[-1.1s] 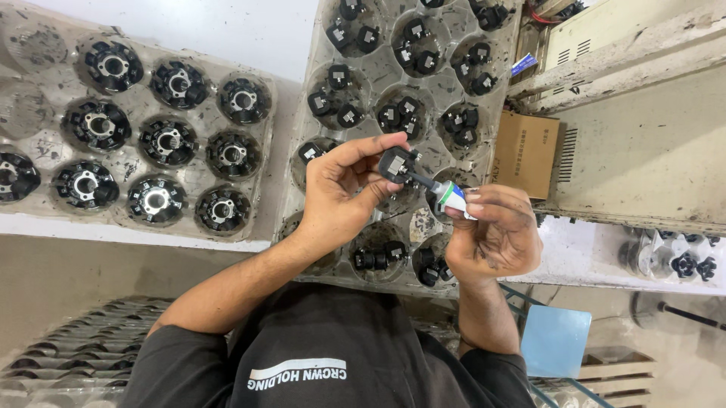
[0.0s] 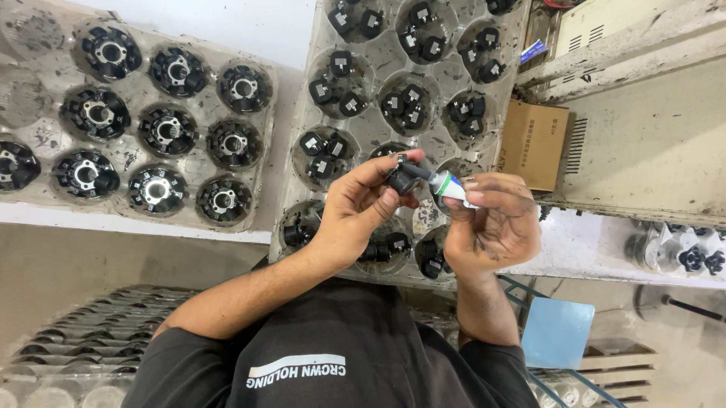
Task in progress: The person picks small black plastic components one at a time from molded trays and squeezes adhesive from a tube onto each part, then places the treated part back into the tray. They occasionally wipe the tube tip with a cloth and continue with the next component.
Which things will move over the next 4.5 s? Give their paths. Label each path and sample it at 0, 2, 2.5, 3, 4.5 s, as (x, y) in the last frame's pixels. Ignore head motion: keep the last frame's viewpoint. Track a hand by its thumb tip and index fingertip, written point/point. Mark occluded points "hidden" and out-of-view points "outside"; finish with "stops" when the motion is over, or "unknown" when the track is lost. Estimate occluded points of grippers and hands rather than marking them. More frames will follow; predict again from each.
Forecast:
adhesive tube with nozzle: (448, 187) (498, 196) (498, 205) (512, 204) (455, 236)
right hand: (452, 188)/(478, 192) (498, 206)/(522, 204) (495, 215)/(519, 213) (504, 215)/(532, 215) (457, 231)/(476, 245)

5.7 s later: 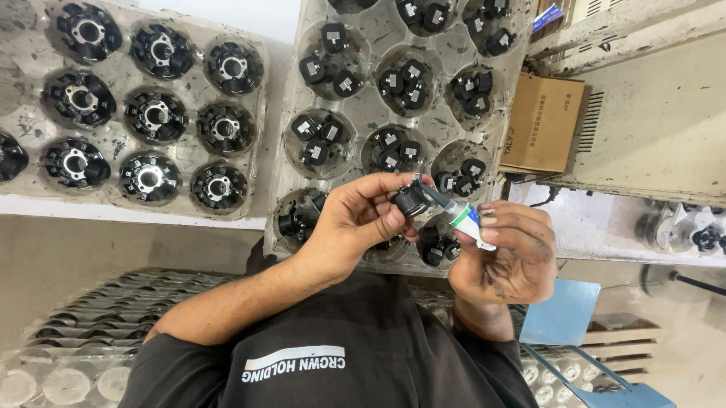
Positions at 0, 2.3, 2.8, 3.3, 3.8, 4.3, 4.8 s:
adhesive tube with nozzle: (467, 221) (551, 212) (533, 203) (482, 226) (452, 230) (448, 233) (437, 225)
small black plastic component: hidden hidden (426, 107) (421, 188) (392, 195) stops
left hand: (402, 214)/(417, 179) outside (422, 126)/(412, 98) (429, 206)/(427, 162) (399, 212)/(401, 167) (394, 210)/(394, 164) (392, 211)/(395, 167)
right hand: (459, 223)/(492, 231) (542, 217)/(573, 219) (529, 218)/(558, 205) (472, 228)/(500, 236) (451, 225)/(473, 237) (445, 227)/(469, 239) (429, 227)/(456, 229)

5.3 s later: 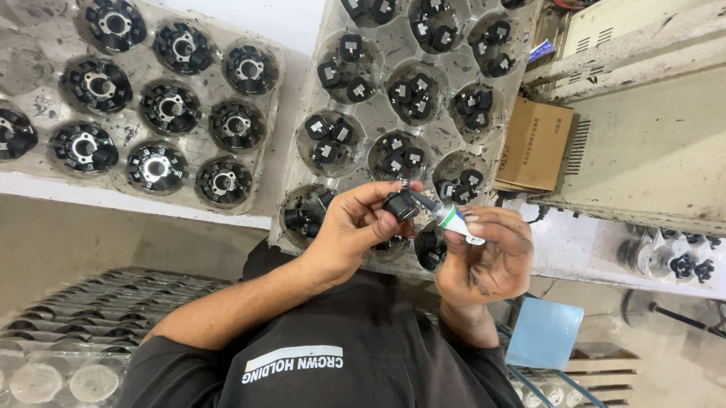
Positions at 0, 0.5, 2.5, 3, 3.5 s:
adhesive tube with nozzle: (454, 221) (447, 220) (557, 237) (553, 246) (535, 245)
right hand: (449, 226)/(477, 227) (439, 219)/(468, 222) (552, 238)/(573, 245) (547, 246)/(571, 254) (523, 253)/(555, 252)

